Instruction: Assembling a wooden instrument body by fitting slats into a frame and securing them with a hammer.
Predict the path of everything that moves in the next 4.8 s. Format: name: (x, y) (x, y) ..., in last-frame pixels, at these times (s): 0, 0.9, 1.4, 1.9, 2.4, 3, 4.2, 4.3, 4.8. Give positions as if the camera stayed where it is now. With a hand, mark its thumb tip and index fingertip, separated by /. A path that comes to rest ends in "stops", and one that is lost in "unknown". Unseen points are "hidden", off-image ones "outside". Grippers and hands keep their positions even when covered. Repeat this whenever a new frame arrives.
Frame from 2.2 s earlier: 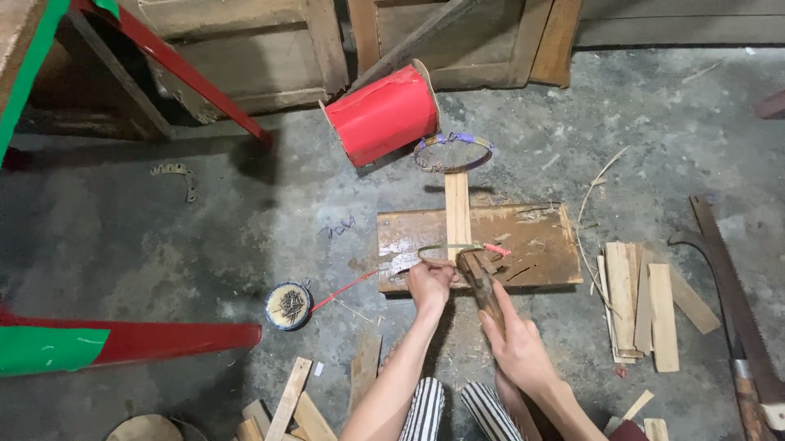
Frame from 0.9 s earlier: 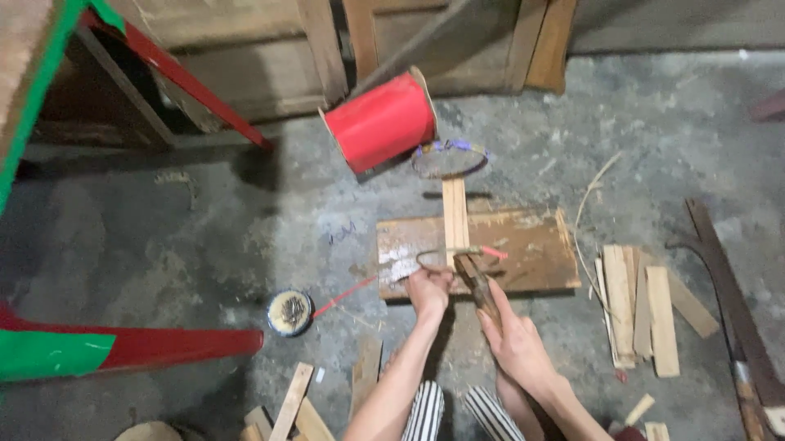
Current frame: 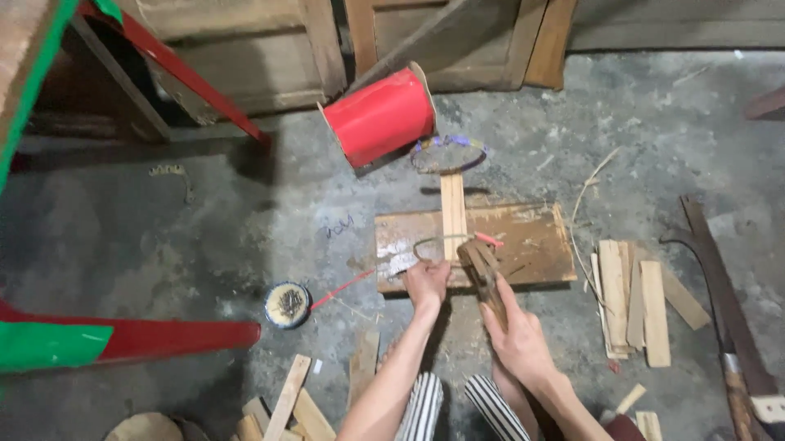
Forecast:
hammer: (487, 279) (565, 292) (555, 279) (625, 303) (604, 315) stops
wooden slat frame with two hoops: (453, 209) (456, 210) (453, 213) (453, 213) (465, 221) (442, 223) (445, 219) stops
left hand: (446, 264)/(441, 271) (442, 259)/(441, 263) (437, 259)/(434, 258) (437, 262)/(436, 248) (415, 251)/(418, 241) (385, 233)/(384, 224) (390, 265)/(391, 241) (388, 260)/(389, 238) (386, 253)/(384, 231)
right hand: (487, 316)/(498, 276) (551, 319)/(577, 286) (553, 300)/(575, 268) (614, 328)/(647, 306) (521, 226)/(535, 191) (501, 254)/(498, 243) (495, 259)/(493, 251) (495, 253)/(492, 244) (488, 240)/(489, 225)

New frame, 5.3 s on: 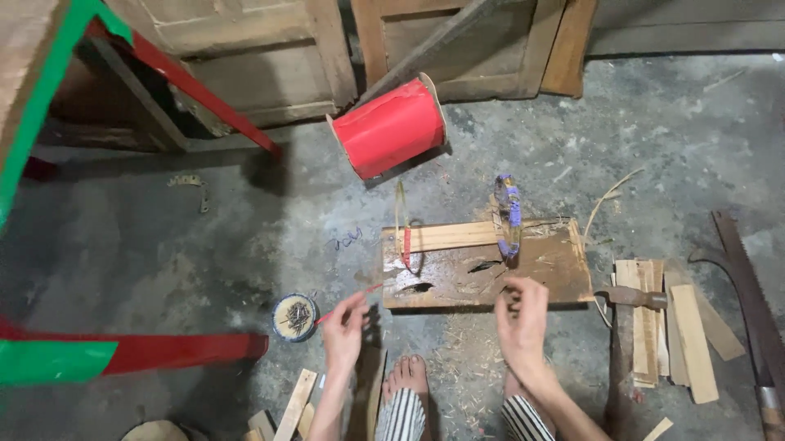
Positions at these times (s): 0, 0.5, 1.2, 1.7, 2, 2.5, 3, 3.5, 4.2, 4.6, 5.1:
pale wooden slat: (296, 404) (296, 404) (315, 379) (309, 361) (412, 319) (456, 275) (451, 258) (461, 251) stops
left hand: (358, 314)/(361, 296) outside outside/(288, 440) outside (350, 423)/(368, 409) (411, 301)/(408, 290) (403, 269)/(397, 261) (407, 254)/(401, 242) stops
right hand: (501, 300)/(507, 279) (467, 396)/(456, 378) (464, 430)/(449, 392) (473, 435)/(459, 400) (505, 377)/(486, 345) (528, 303)/(526, 291) (508, 258)/(508, 244) (507, 252)/(511, 244) (501, 252)/(505, 241) stops

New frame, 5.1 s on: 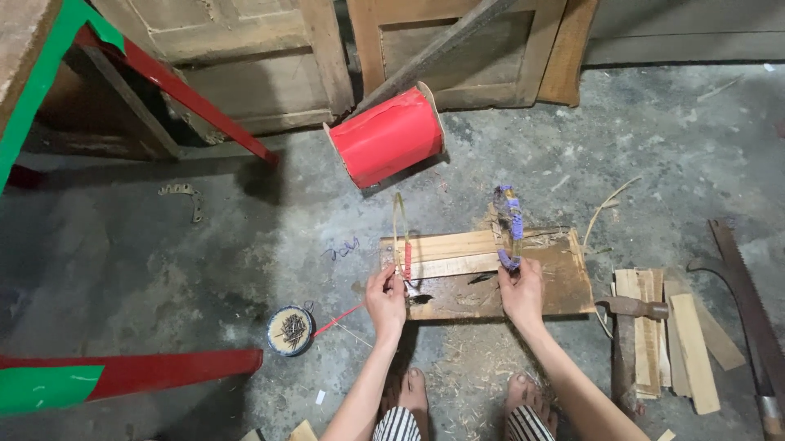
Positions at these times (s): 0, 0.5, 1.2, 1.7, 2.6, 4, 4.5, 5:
right hand: (499, 272)/(505, 263) (497, 272)/(507, 261) (501, 273)/(506, 257) (506, 277)/(518, 256) (506, 282)/(499, 265) (504, 290)/(497, 267) stops

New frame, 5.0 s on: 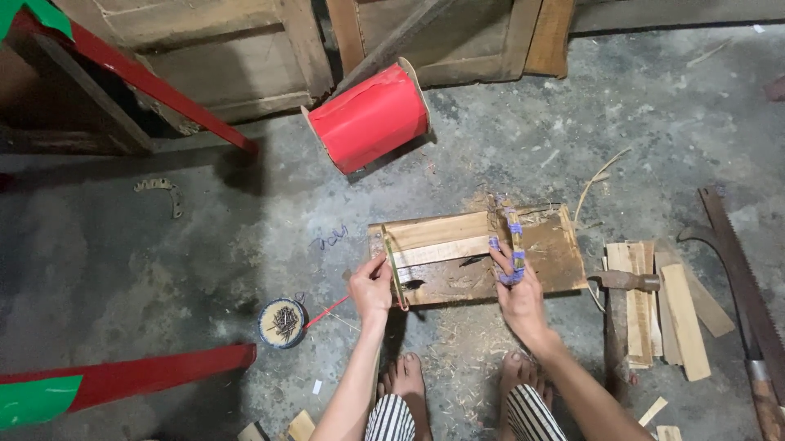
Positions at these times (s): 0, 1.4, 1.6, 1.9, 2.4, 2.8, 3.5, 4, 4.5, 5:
left hand: (390, 266)/(384, 255) (390, 264)/(385, 255) (389, 264)/(384, 254) (388, 265)/(384, 254) (389, 264)/(384, 255) (386, 265)/(382, 256) (390, 263)/(383, 256) (389, 263)/(383, 257) (358, 288)/(356, 278) (293, 319)/(284, 314)
right hand: (494, 275)/(488, 251) (491, 274)/(492, 255) (492, 272)/(491, 255) (491, 272)/(491, 254) (495, 280)/(498, 249) (500, 331)/(508, 301) (408, 293)/(401, 285) (396, 294)/(396, 289) (393, 293)/(390, 282) (390, 296)/(387, 281)

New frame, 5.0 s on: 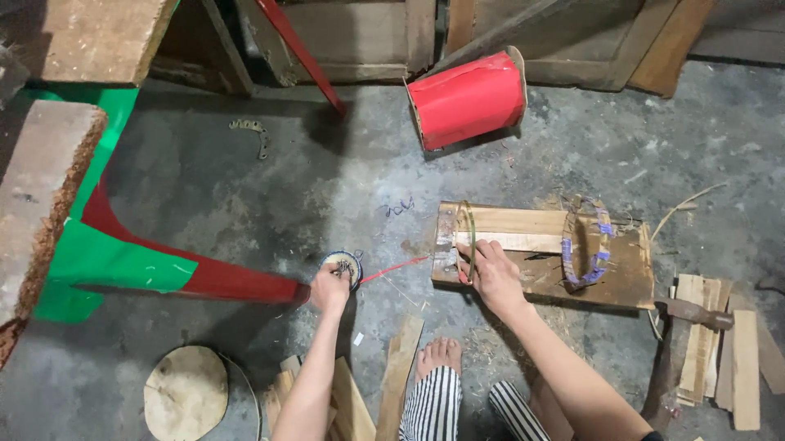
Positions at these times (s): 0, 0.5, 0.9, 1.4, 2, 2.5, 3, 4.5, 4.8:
left hand: (346, 274)/(338, 269) (339, 270)/(340, 268) (328, 282)/(326, 269) (334, 277)/(338, 266) (337, 275)/(339, 267) (343, 270)/(342, 267) (340, 274)/(331, 276) (358, 258)/(362, 238) (336, 260)/(342, 246)

